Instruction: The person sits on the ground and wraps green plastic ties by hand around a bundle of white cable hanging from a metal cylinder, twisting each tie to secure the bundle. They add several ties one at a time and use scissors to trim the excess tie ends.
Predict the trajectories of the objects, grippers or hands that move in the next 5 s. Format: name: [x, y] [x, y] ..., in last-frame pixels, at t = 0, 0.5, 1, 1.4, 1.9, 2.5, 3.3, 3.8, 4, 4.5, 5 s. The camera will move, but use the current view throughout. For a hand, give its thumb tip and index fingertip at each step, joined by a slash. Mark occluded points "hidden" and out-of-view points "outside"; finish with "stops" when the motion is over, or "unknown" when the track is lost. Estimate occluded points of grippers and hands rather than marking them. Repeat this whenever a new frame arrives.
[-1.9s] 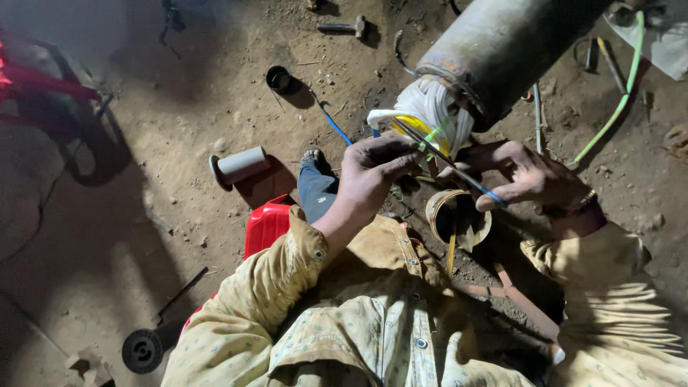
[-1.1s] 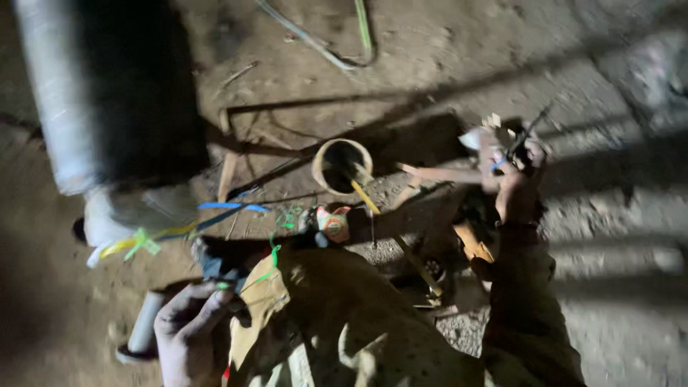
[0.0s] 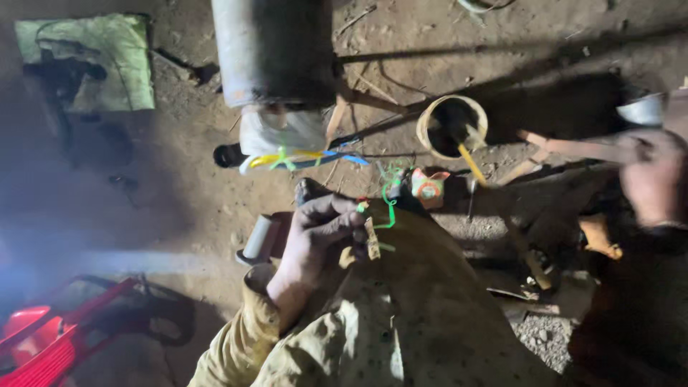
long green plastic tie: [390, 213] [390, 150] [348, 187] [306, 186] [394, 138] [389, 128] [375, 130] [369, 131] [357, 124] [351, 125] [359, 204]
white-taped cable lead with blue wire ends: [252, 162] [252, 162] [263, 155] [311, 145] [298, 168] [292, 160] [306, 165] [295, 161] [293, 162] [302, 151] [306, 151]
left hand: [349, 216]/[353, 215] [271, 208]/[236, 177] [288, 146]/[227, 89] [302, 139]/[298, 80] [310, 174]/[314, 122] [294, 185]/[236, 142] [285, 191]/[267, 179] [269, 178]/[257, 164] [272, 180]/[257, 168] [287, 172]/[272, 160] [299, 170]/[217, 122]
right hand: [602, 150]/[623, 122] [421, 192]/[413, 161] [345, 127]/[347, 127] [312, 155]/[305, 133] [356, 169]/[364, 158] [365, 158]/[370, 158] [343, 155]/[352, 148] [329, 165]/[354, 153] [323, 163]/[342, 148] [331, 151]/[344, 146] [335, 146]/[346, 128]

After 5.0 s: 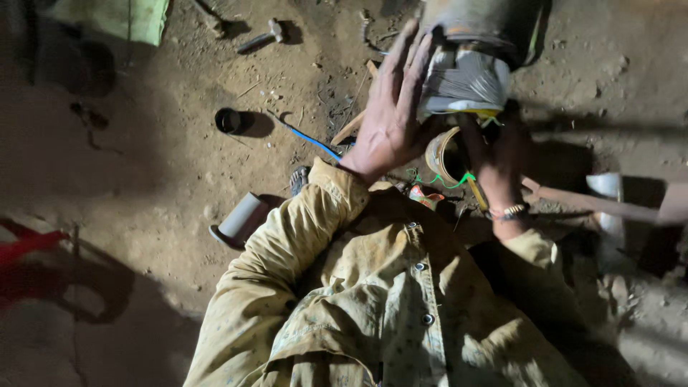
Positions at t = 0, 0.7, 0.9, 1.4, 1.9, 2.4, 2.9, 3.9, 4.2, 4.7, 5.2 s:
long green plastic tie: [464, 178] [416, 160] [428, 167] [482, 144] [553, 114] [557, 129] [553, 140] [532, 173] [546, 142] [548, 143] [567, 134]
white-taped cable lead with blue wire ends: [457, 106] [490, 121] [470, 125] [457, 124] [452, 119] [463, 141] [460, 129] [452, 130] [451, 128] [452, 124] [454, 122]
left hand: [455, 120]/[431, 37] [479, 120]/[545, 80] [474, 145]/[529, 117] [457, 145]/[498, 104] [442, 143]/[430, 49] [427, 151]/[429, 132] [427, 131]/[429, 107] [409, 128]/[421, 110] [427, 137]/[425, 108] [425, 134]/[421, 109] [435, 135]/[435, 95]
right hand: [464, 114]/[480, 101] [454, 102]/[440, 115] [434, 136]/[436, 121] [555, 90]/[548, 64] [474, 134]/[502, 98] [475, 142]/[511, 98] [466, 142]/[506, 110] [465, 144]/[491, 104] [467, 146]/[486, 107] [465, 139]/[482, 104] [464, 137]/[508, 98]

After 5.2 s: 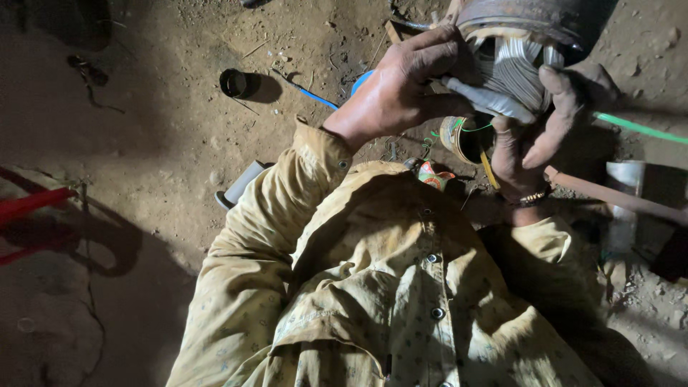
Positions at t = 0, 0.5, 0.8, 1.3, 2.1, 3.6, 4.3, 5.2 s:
long green plastic tie: [615, 121] [601, 129] [603, 133] [558, 182] [468, 165] hidden [524, 168] [464, 190]
white-taped cable lead with blue wire ends: [489, 101] [482, 121] [489, 122] [488, 140] [474, 128] [497, 129] [478, 148] [434, 146]
left hand: [469, 116]/[475, 71] [455, 124]/[467, 98] [458, 117]/[470, 98] [467, 149]/[472, 113] [458, 150]/[493, 128] [493, 140]/[526, 128] [475, 171]/[498, 157] [449, 155]/[448, 121]
right hand: [497, 118]/[552, 76] [501, 106]/[539, 71] [483, 122]/[527, 76] [483, 144]/[536, 104] [483, 111]/[491, 93] [483, 135]/[490, 127] [473, 171]/[481, 163] [492, 188]/[504, 173]

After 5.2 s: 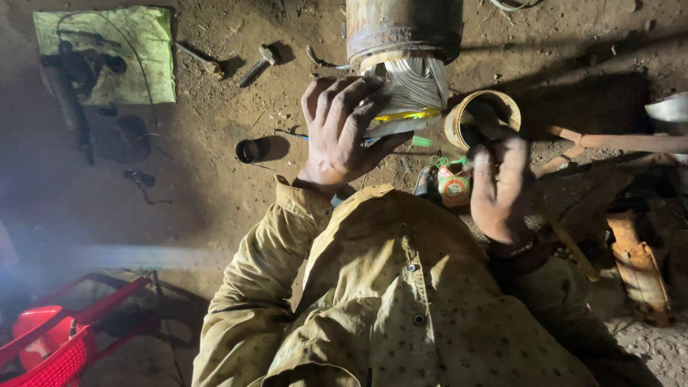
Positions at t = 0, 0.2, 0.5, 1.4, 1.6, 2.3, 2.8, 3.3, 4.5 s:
long green plastic tie: [451, 163] [452, 164] [440, 175] [549, 196] [569, 213] [463, 170] [460, 176] [446, 208] [432, 61]
white-taped cable lead with blue wire ends: [396, 127] [398, 137] [386, 157] stops
left hand: [408, 129]/[380, 92] [409, 141]/[392, 112] [411, 212]/[421, 185] [422, 221]/[434, 204] [462, 229]/[479, 208] [388, 162]/[381, 146] [405, 209]/[406, 195] [419, 219]/[422, 209] [396, 109]/[404, 96]
right hand: [480, 151]/[488, 130] [477, 154]/[490, 134] [453, 180]/[462, 151] [601, 196]/[599, 184] [610, 163]/[613, 148] [452, 105]/[442, 95] [459, 162]/[464, 146] [464, 222]/[452, 196] [451, 61]/[434, 68]

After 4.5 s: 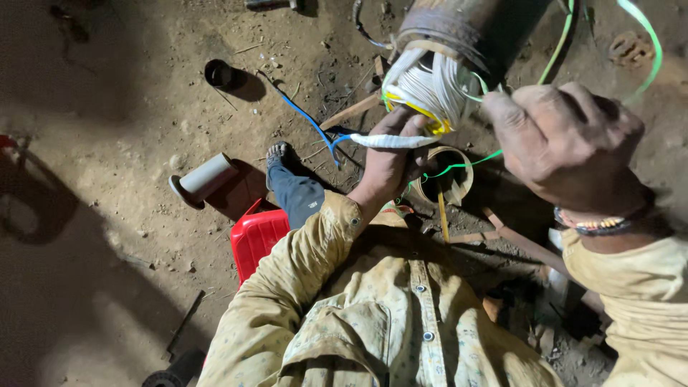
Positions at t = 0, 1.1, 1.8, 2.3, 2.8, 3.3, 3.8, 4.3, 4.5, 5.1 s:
long green plastic tie: [484, 91] [475, 155] [482, 90] [494, 118] [468, 127] [466, 129] [461, 126] [448, 145] [442, 149] [445, 151]
left hand: [418, 117]/[429, 110] [426, 124]/[438, 118] [437, 122]/[447, 118] [434, 145]/[435, 138] [410, 194]/[413, 191] [425, 229]/[427, 214] [412, 210]/[428, 199] [432, 180]/[438, 171] [429, 182]/[430, 172] [410, 221]/[406, 213]
right hand: [511, 100]/[496, 97] [472, 88]/[478, 85] [479, 86]/[495, 75] [513, 134]/[500, 134] [485, 164]/[477, 160] [464, 156]/[456, 157] [459, 151]/[448, 164] [441, 189]/[427, 190] [437, 191]/[423, 188] [454, 201]/[434, 202]

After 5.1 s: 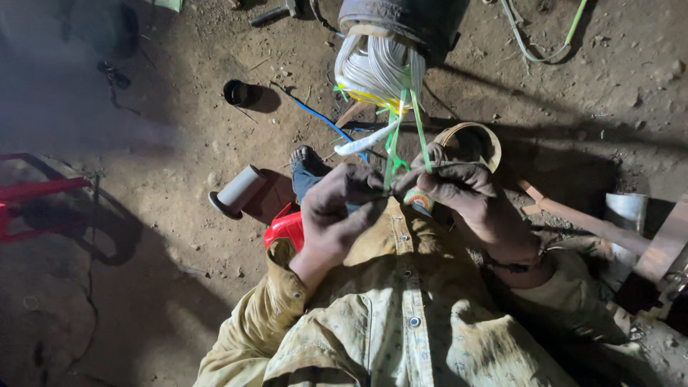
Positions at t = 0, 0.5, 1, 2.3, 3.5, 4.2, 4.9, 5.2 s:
long green plastic tie: [406, 131] [398, 144] [398, 148] [407, 139] [402, 150] [376, 151] [394, 154] [393, 156]
white-taped cable lead with blue wire ends: [368, 141] [368, 141] [368, 141] [368, 141] [373, 146] [369, 87] [372, 86] [382, 100]
left hand: [380, 206]/[376, 199] [381, 186]/[391, 169] [388, 188]/[392, 181] [372, 155]/[377, 159] [355, 165]/[363, 145] [355, 107]/[377, 99] [356, 109]/[367, 98] [357, 112]/[370, 103]
right hand: [422, 181]/[405, 185] [407, 175]/[413, 168] [406, 182]/[417, 170] [419, 260]/[418, 251] [397, 166]/[384, 182] [361, 179]/[361, 187] [379, 197]/[379, 211] [371, 202]/[375, 191]

